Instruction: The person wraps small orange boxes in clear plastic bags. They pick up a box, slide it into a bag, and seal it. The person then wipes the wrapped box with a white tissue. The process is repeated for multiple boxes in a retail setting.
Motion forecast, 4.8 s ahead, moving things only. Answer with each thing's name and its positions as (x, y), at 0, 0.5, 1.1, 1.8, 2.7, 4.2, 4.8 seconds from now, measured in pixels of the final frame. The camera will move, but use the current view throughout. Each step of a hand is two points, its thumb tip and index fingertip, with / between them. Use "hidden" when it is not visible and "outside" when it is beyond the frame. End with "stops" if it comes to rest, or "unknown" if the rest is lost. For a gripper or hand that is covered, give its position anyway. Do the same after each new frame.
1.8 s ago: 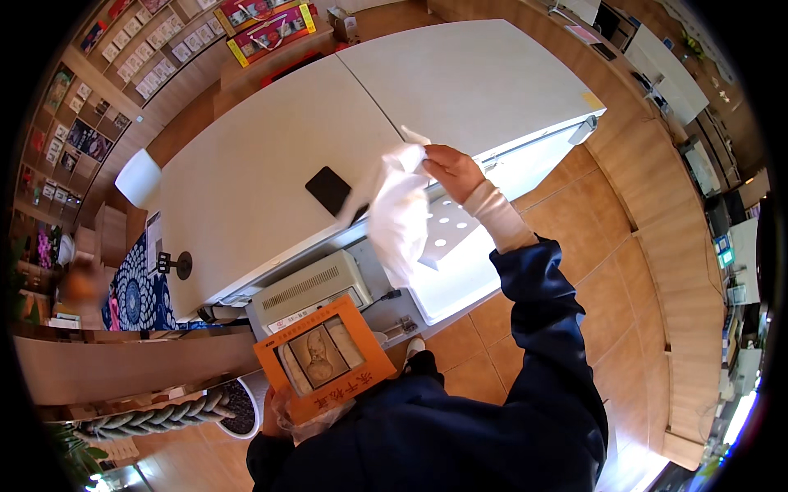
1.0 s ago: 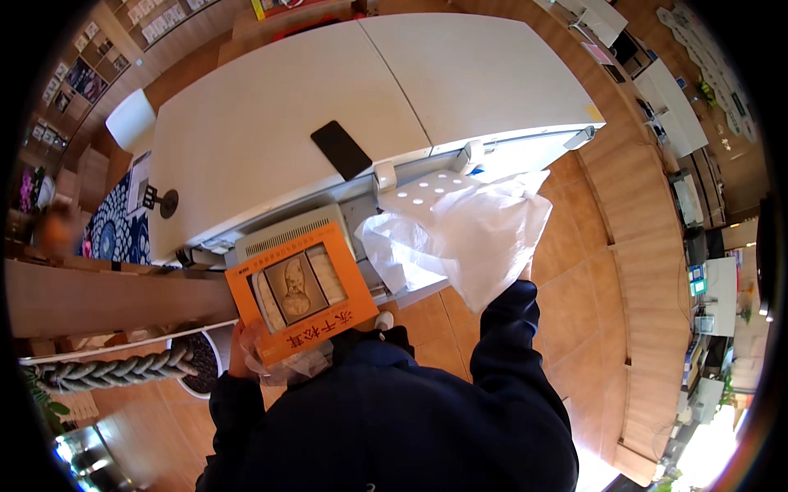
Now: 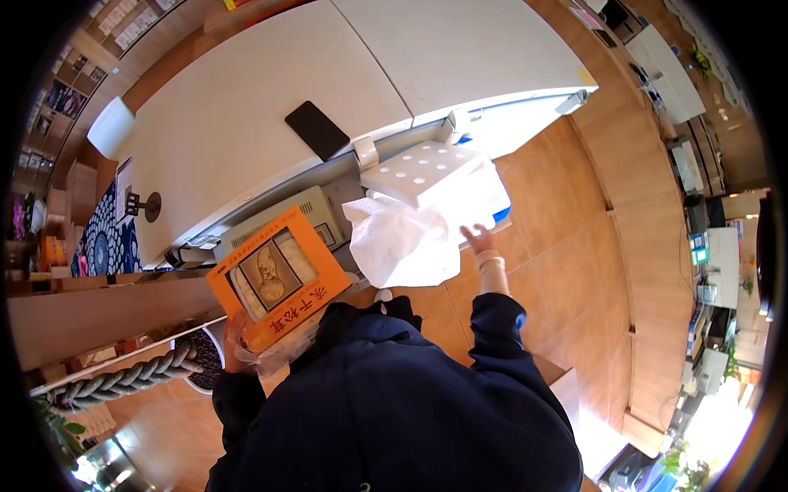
white tissue: (404, 244) (417, 258) (434, 426) (223, 415) (282, 350) (218, 418) (221, 381)
orange box with window: (277, 278) (297, 269) (364, 436) (324, 443) (429, 435) (369, 462) (369, 462)
orange box with window: hidden hidden outside outside outside (275, 417) (305, 447)
clear plastic bag: (281, 352) (288, 340) (313, 404) (275, 378) (375, 413) (279, 357) (273, 362)
left hand: (238, 314)/(248, 303) (265, 300)/(265, 288) (324, 383)/(334, 373) (333, 387)/(333, 400) (405, 454)/(414, 446) (303, 400)/(309, 408) (305, 406)/(322, 414)
right hand: (461, 227)/(476, 221) (457, 275)/(462, 269) (429, 419)/(429, 419) (231, 445)/(234, 447) (271, 370)/(272, 370) (235, 409)/(234, 424) (221, 380)/(221, 391)

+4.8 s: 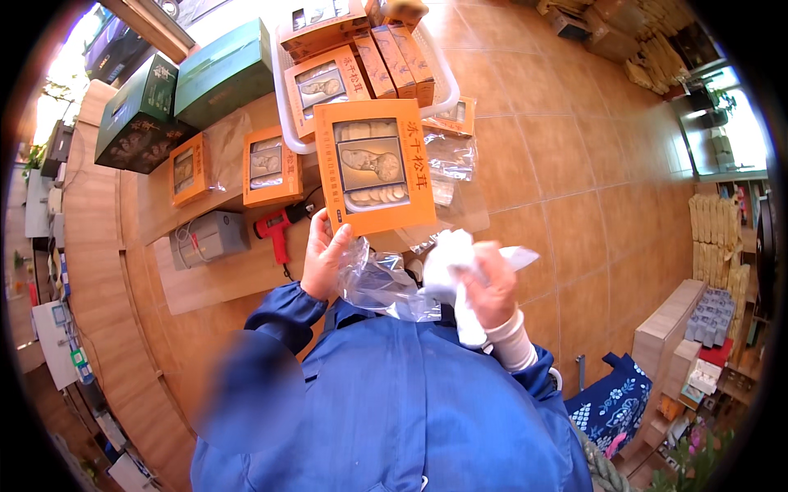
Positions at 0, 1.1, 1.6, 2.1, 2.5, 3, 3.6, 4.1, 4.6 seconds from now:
white tissue: (458, 271) (497, 220) (527, 184) (507, 203) (494, 192) (500, 237) (466, 268) (497, 180) (469, 223)
orange box with window: (373, 166) (401, 214) (433, 251) (443, 271) (443, 268) (442, 238) (397, 206) (428, 254) (398, 222)
clear plastic bag: (385, 283) (383, 302) (380, 314) (385, 326) (381, 328) (406, 319) (383, 305) (375, 322) (383, 312)
left hand: (350, 228)/(344, 210) (347, 257)/(357, 243) (380, 277)/(384, 261) (387, 289)/(393, 271) (380, 288)/(386, 270) (396, 280)/(394, 262) (344, 254)/(350, 240) (361, 276)/(369, 257) (339, 261)/(349, 249)
right hand: (460, 271)/(461, 258) (496, 252)/(493, 239) (503, 197)/(503, 184) (468, 189)/(469, 177) (482, 208)/(476, 202) (457, 247)/(455, 231) (443, 310)/(433, 295) (437, 189)/(430, 171) (444, 249)/(432, 230)

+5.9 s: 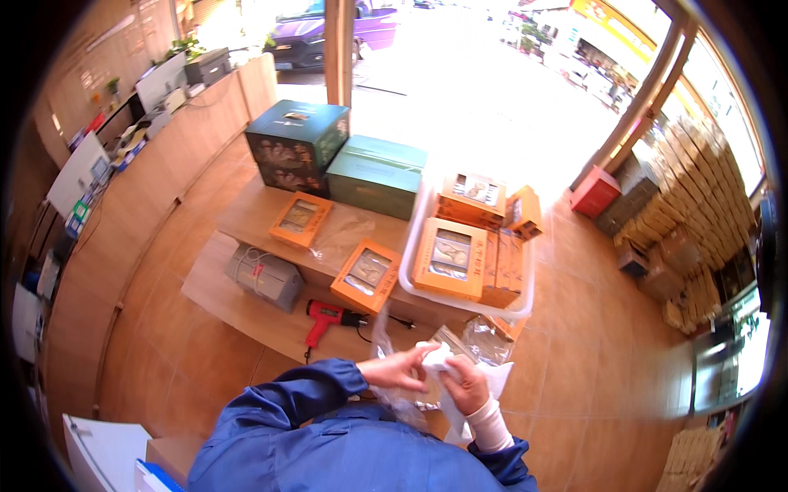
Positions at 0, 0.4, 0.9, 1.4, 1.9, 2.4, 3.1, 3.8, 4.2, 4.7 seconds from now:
white tissue: (453, 375) (353, 352) (266, 385) outside hidden hidden hidden hidden hidden hidden
clear plastic bag: (394, 379) (352, 385) (318, 440) (306, 485) outside outside outside outside outside (532, 489)
black smartphone: hidden hidden hidden hidden hidden hidden hidden hidden (362, 474) (562, 452)
left hand: (426, 384)/(436, 350) (349, 344)/(358, 341) (263, 409)/(269, 401) outside unknown
right hand: (449, 375)/(451, 362) (387, 380)/(392, 342) (340, 458)/(316, 429) (328, 486)/(323, 487) outside outside outside outside outside (548, 491)/(567, 461)

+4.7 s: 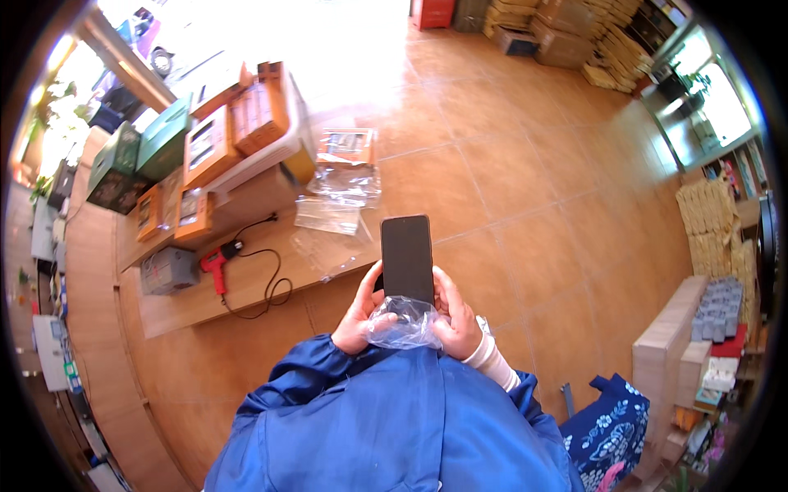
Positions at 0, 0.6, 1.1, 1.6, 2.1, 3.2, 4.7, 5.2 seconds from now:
clear plastic bag: (404, 323) (459, 193) (508, 117) (460, 74) (417, 53) (384, 27) (389, 58) (408, 159)
black smartphone: (406, 260) (456, 142) (445, 106) (367, 116) (344, 139) (343, 123) stops
left hand: (397, 318)/(384, 263) (451, 176)/(435, 145) (451, 121)/(430, 107) (375, 117)/(364, 119) (356, 134)/(348, 142) (370, 43)/(362, 44) (407, 103)/(408, 94) (445, 174)/(435, 169)
right hand: (439, 318)/(436, 268) (491, 191)/(480, 148) (529, 117)/(515, 108) (474, 64)/(471, 70) (429, 42)/(429, 48) (382, 10)/(381, 14) (369, 28)/(361, 30) (232, 178)/(204, 185)

